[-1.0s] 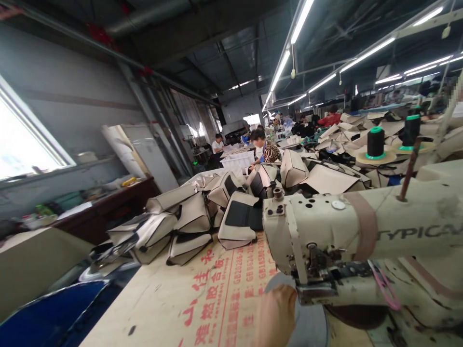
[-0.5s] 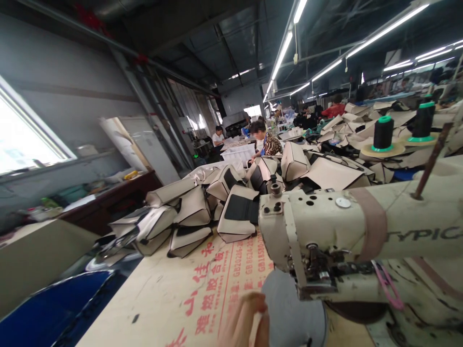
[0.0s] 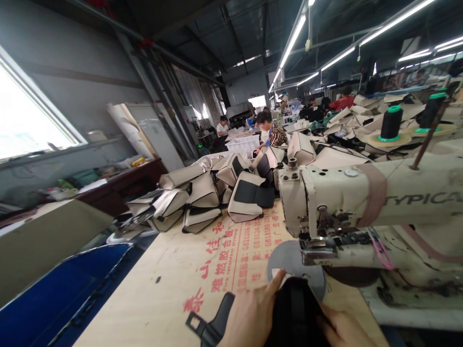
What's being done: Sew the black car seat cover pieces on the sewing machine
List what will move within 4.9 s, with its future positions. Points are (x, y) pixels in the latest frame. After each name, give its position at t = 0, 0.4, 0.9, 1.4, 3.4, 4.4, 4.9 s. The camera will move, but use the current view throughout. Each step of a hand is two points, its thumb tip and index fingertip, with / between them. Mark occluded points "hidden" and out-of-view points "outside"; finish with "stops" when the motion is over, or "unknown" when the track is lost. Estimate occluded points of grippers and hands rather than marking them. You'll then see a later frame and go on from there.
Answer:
black and beige bag-shaped cover piece with strap: (291, 316) (300, 308) (302, 300) (295, 301) (270, 258) (253, 262) (253, 264)
left hand: (273, 300)/(284, 275) (286, 286)/(296, 276) (290, 287)/(303, 274) (283, 278)/(296, 278) unknown

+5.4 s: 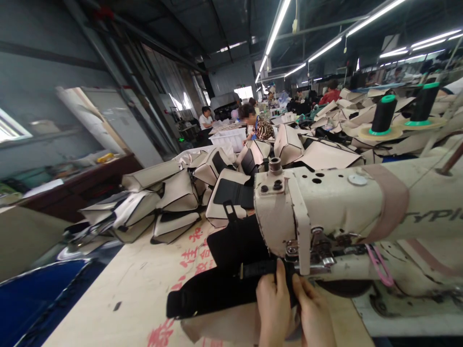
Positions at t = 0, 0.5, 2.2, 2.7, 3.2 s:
black and beige bag-shaped cover piece with strap: (230, 291) (227, 290) (229, 291) (230, 294) (235, 275)
left hand: (281, 264)/(287, 289) (282, 266)/(286, 288) (279, 264)/(285, 280) (281, 264)/(285, 283) (276, 257)/(282, 269)

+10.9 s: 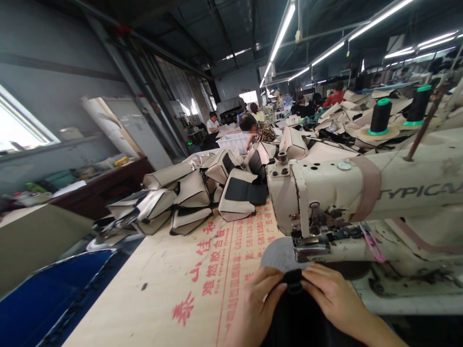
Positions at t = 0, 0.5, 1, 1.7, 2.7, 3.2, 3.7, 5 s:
black and beige bag-shaped cover piece with strap: (295, 314) (297, 313) (294, 311) (298, 309) (297, 317) (272, 284) (248, 283) (250, 281)
left hand: (282, 289)/(289, 283) (282, 286)/(294, 275) (281, 284)/(284, 278) (285, 282)/(292, 276) (270, 271)/(278, 279) unknown
right hand: (304, 285)/(296, 283) (300, 283)/(301, 291) (303, 283)/(291, 279) (305, 279)/(297, 279) (300, 270)/(298, 278) (298, 264)/(290, 271) (298, 255)/(292, 260) (297, 254)/(292, 257)

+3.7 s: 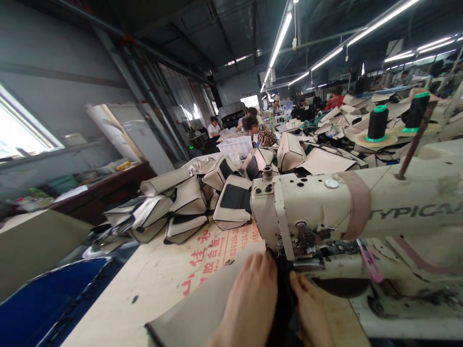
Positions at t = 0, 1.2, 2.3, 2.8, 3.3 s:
left hand: (281, 281)/(286, 284) (284, 261)/(284, 273) (282, 259)/(278, 276) (283, 260)/(272, 277) (283, 261)/(273, 278)
right hand: (291, 274)/(285, 278) (290, 273)/(285, 275) (314, 271)/(314, 284) unknown

